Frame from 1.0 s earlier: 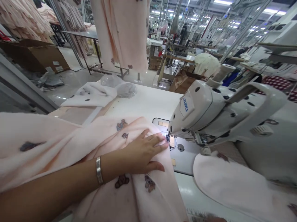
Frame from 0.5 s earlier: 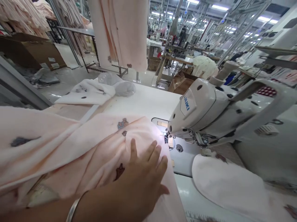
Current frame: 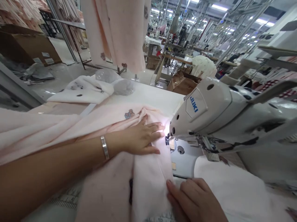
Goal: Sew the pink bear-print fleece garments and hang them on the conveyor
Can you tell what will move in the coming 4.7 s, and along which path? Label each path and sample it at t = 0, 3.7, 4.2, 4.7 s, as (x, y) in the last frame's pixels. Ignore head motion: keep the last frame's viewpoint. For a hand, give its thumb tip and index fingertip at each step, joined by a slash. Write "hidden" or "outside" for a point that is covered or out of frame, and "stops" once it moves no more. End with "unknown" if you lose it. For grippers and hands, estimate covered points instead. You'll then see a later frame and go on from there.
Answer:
pink bear-print fleece garment: (123, 157) (118, 179) (120, 151) (124, 154)
left hand: (161, 152)/(166, 137) (160, 147)/(160, 148) (173, 174)/(172, 150) (172, 181)/(172, 171)

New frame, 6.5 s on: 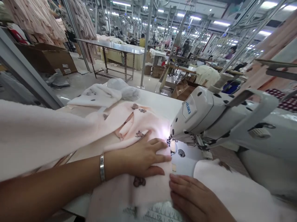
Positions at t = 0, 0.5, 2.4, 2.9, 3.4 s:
pink bear-print fleece garment: (125, 139) (129, 122) (82, 174) (103, 182) (108, 187)
left hand: (165, 174)/(172, 159) (164, 145)/(166, 134) (154, 200)/(163, 207) (140, 134)/(146, 140) (152, 143)/(152, 145)
right hand: (180, 201)/(171, 195) (177, 164)/(169, 159) outside/(163, 208) unknown

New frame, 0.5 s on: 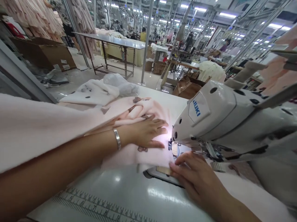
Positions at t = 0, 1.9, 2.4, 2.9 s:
pink bear-print fleece garment: (125, 122) (61, 190) (90, 196) (99, 198)
left hand: (164, 148)/(167, 135) outside (136, 137)/(143, 144) (151, 145)/(151, 147)
right hand: (179, 171)/(170, 164) outside unknown

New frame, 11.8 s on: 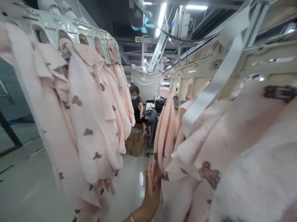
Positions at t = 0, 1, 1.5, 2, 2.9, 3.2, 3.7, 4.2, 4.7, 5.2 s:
left hand: (158, 176)/(151, 162) (161, 189)/(152, 168) unknown

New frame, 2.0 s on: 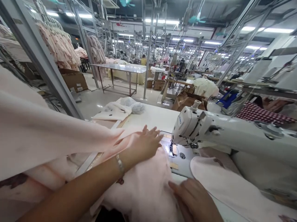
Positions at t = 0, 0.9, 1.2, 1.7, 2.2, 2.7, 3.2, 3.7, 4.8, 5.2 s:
pink bear-print fleece garment: (132, 173) (130, 158) (126, 156) (131, 155) (132, 152) (134, 146) (136, 153) (137, 148) (140, 157) (138, 162)
left hand: (157, 149)/(163, 142) (169, 168)/(169, 164) (167, 187)/(170, 171) (169, 185)/(169, 173) (168, 174)/(173, 163) (171, 162)/(174, 152) (168, 171)/(167, 172) (170, 164)/(173, 163) (168, 143)/(166, 144) (166, 145)/(167, 138)
right hand: (178, 189)/(168, 178) (178, 181)/(171, 181) (175, 159)/(170, 158) (168, 165)/(173, 167) (186, 158)/(180, 159) (188, 155)/(181, 154) (171, 191)/(165, 187) (171, 190)/(166, 185) (174, 167)/(170, 162) (166, 183)/(163, 170)

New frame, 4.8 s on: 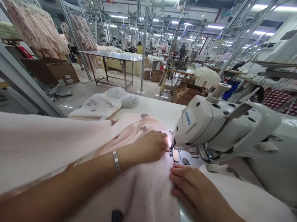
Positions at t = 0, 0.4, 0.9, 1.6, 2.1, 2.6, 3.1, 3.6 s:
pink bear-print fleece garment: (128, 170) (124, 178) (132, 154) (129, 142) (129, 142) (128, 142) (129, 142) (133, 135)
left hand: (167, 147)/(164, 149) (164, 151)/(166, 140) (164, 132)/(167, 125) (158, 176)/(156, 182) (160, 173)/(154, 179) (155, 179)/(156, 181) (157, 179)/(162, 170) (165, 164)/(168, 155)
right hand: (176, 188)/(170, 177) (165, 215)/(160, 190) (182, 171)/(176, 160) (169, 186)/(164, 188) (161, 203)/(154, 186) (166, 193)/(160, 187) (178, 186)/(171, 176) (182, 173)/(175, 166)

